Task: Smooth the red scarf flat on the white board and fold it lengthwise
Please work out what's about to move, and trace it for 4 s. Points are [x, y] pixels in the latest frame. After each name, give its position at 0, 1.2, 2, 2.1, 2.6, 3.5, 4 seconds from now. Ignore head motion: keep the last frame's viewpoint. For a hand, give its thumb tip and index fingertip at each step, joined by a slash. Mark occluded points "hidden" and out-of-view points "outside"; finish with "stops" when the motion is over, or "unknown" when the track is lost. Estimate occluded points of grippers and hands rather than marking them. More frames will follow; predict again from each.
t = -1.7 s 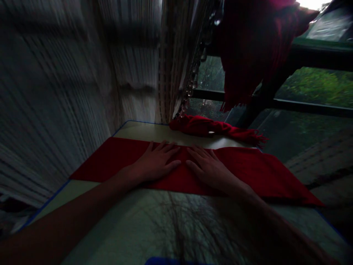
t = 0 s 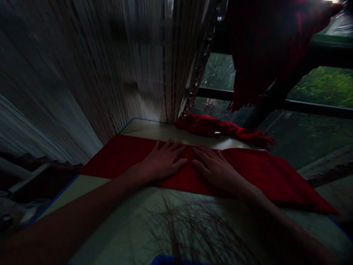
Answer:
left hand: [188, 160]/[186, 146] [190, 162]/[189, 146] [188, 161]/[187, 146] [188, 161]/[187, 147] [186, 158]/[184, 145] [183, 157]/[183, 144] [182, 155]/[179, 143]

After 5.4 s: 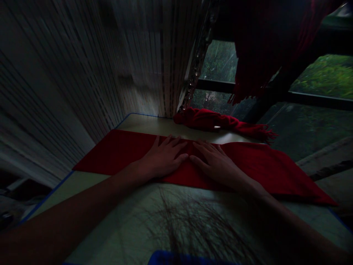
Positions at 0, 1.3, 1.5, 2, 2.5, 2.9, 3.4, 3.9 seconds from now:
left hand: [188, 155]/[188, 142] [184, 154]/[181, 140] [189, 157]/[187, 142] [187, 156]/[187, 142] [183, 152]/[181, 140] [181, 151]/[179, 139] [185, 154]/[184, 140] [189, 157]/[188, 142]

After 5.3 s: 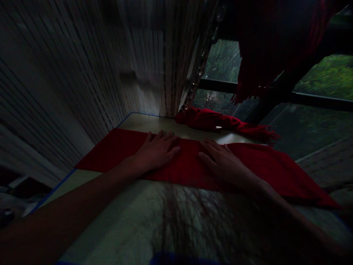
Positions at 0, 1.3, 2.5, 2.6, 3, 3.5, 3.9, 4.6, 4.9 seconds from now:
left hand: [181, 149]/[179, 137] [182, 149]/[179, 136] [183, 151]/[182, 137] [188, 154]/[188, 140] [187, 154]/[187, 140] [184, 151]/[183, 140] [184, 152]/[183, 140] [188, 154]/[187, 141] [188, 154]/[187, 141]

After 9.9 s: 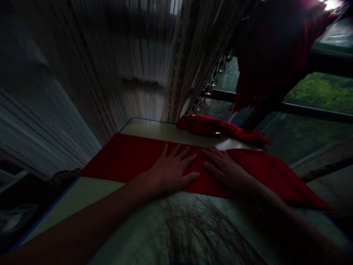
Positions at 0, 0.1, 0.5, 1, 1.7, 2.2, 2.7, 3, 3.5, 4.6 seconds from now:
left hand: [202, 175]/[197, 155] [202, 175]/[197, 156] [202, 175]/[197, 155] [196, 165]/[192, 149] [194, 165]/[189, 148] [193, 165]/[188, 147] unknown
right hand: [204, 164]/[201, 151] [204, 164]/[201, 151] [201, 165]/[198, 151] [196, 169]/[194, 151] [196, 168]/[195, 150] [198, 163]/[196, 149] [199, 163]/[197, 149] [200, 161]/[198, 147] stops

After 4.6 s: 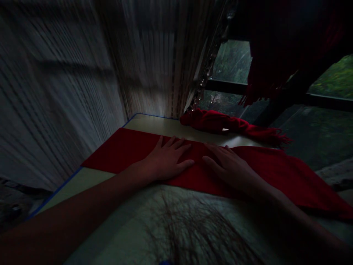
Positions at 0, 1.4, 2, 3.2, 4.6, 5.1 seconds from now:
right hand: [203, 157]/[201, 144] [200, 162]/[198, 147] stops

